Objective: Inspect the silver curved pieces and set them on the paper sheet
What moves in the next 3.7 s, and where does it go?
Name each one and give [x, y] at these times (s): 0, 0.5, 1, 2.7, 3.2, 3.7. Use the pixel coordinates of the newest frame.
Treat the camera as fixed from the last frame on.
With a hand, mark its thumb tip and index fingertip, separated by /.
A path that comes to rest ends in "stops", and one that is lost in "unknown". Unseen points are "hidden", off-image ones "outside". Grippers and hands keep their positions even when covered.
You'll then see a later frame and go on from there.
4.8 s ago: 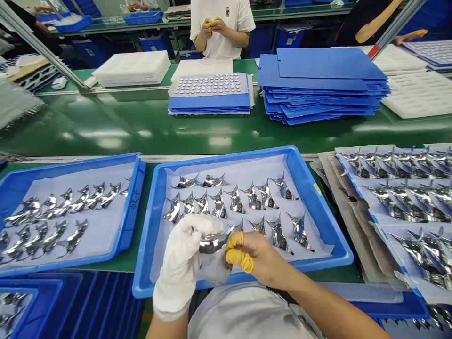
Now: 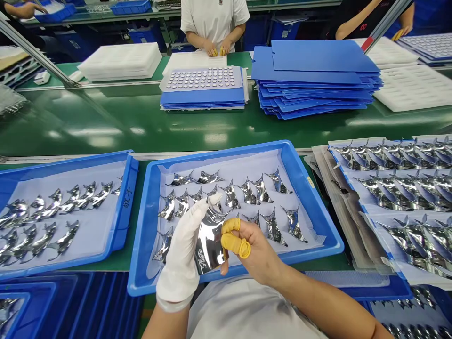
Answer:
silver curved piece: [210, 243] [209, 250] [210, 245] [182, 246] [183, 249] [185, 253]
right hand: [219, 237]/[225, 243] [210, 256]/[217, 258] [219, 246]/[224, 252] [221, 227]/[215, 228] [224, 224]/[217, 226] [229, 211]/[223, 208]

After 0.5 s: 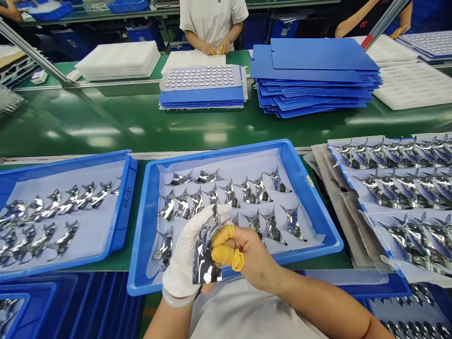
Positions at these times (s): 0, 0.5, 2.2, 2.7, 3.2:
silver curved piece: [208, 250] [209, 245] [182, 245] [183, 248] [184, 253]
left hand: [213, 241]/[212, 212] [196, 217]/[202, 207] [186, 223]/[180, 224] [216, 224]/[212, 226] [203, 229]/[203, 228]
right hand: [209, 255]/[216, 257] [218, 245]/[223, 252] [220, 227]/[215, 228] [223, 224]/[217, 225] [229, 210]/[223, 208]

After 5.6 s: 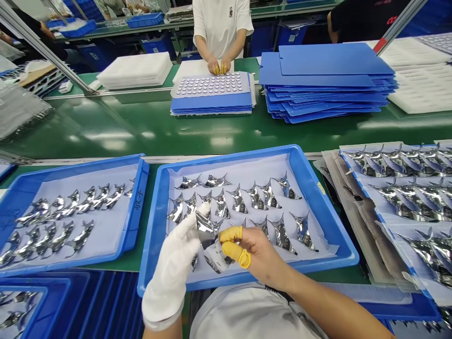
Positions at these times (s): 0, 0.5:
silver curved piece: [213, 243] [203, 243]
right hand: [221, 247]/[219, 253] [217, 262]/[207, 263]

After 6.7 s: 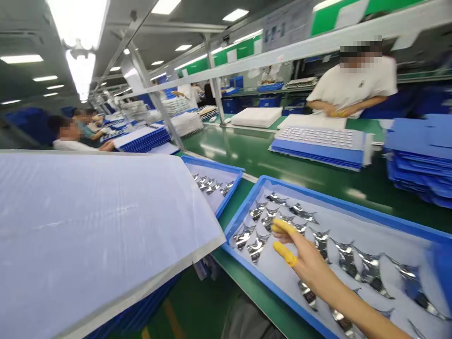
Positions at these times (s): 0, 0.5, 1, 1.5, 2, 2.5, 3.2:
large white paper sheet: hidden [276, 187] outside hidden hidden hidden hidden
right hand: [275, 240]/[272, 222] outside unknown

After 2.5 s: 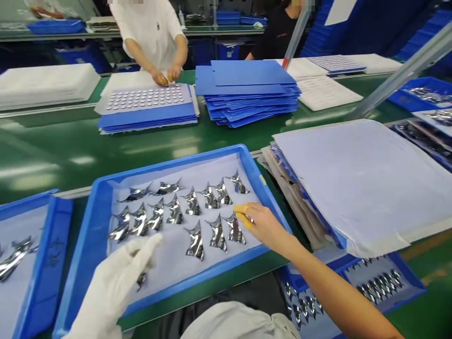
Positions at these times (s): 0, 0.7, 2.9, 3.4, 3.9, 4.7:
silver curved piece: [196, 241] [176, 251] [158, 254] [277, 144] [277, 142] [268, 147]
silver curved piece: [218, 234] [218, 234] [218, 234] [218, 234] [218, 234] [200, 249]
left hand: [159, 243]/[157, 252] [126, 253]/[137, 239] unknown
right hand: [239, 214]/[233, 213] [175, 239]/[169, 242] [169, 250]/[176, 256] [279, 166]/[276, 167] [278, 145]/[286, 143] [189, 241]/[180, 243]

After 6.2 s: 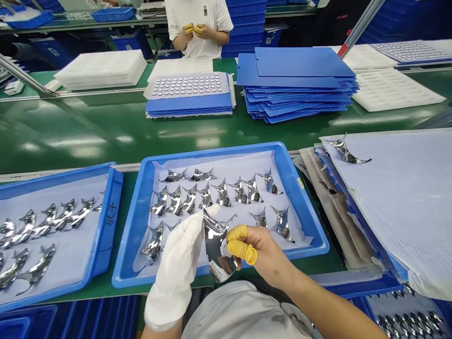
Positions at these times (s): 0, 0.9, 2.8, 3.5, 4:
silver curved piece: [220, 247] [221, 241] [372, 146] [362, 149] [362, 149]
silver curved piece: [259, 219] [259, 219] [259, 219] [238, 223] [221, 235]
right hand: [225, 247]/[232, 254] [227, 232]/[231, 240] [352, 150]/[356, 149] [248, 221]/[241, 222] [234, 247]/[228, 251]

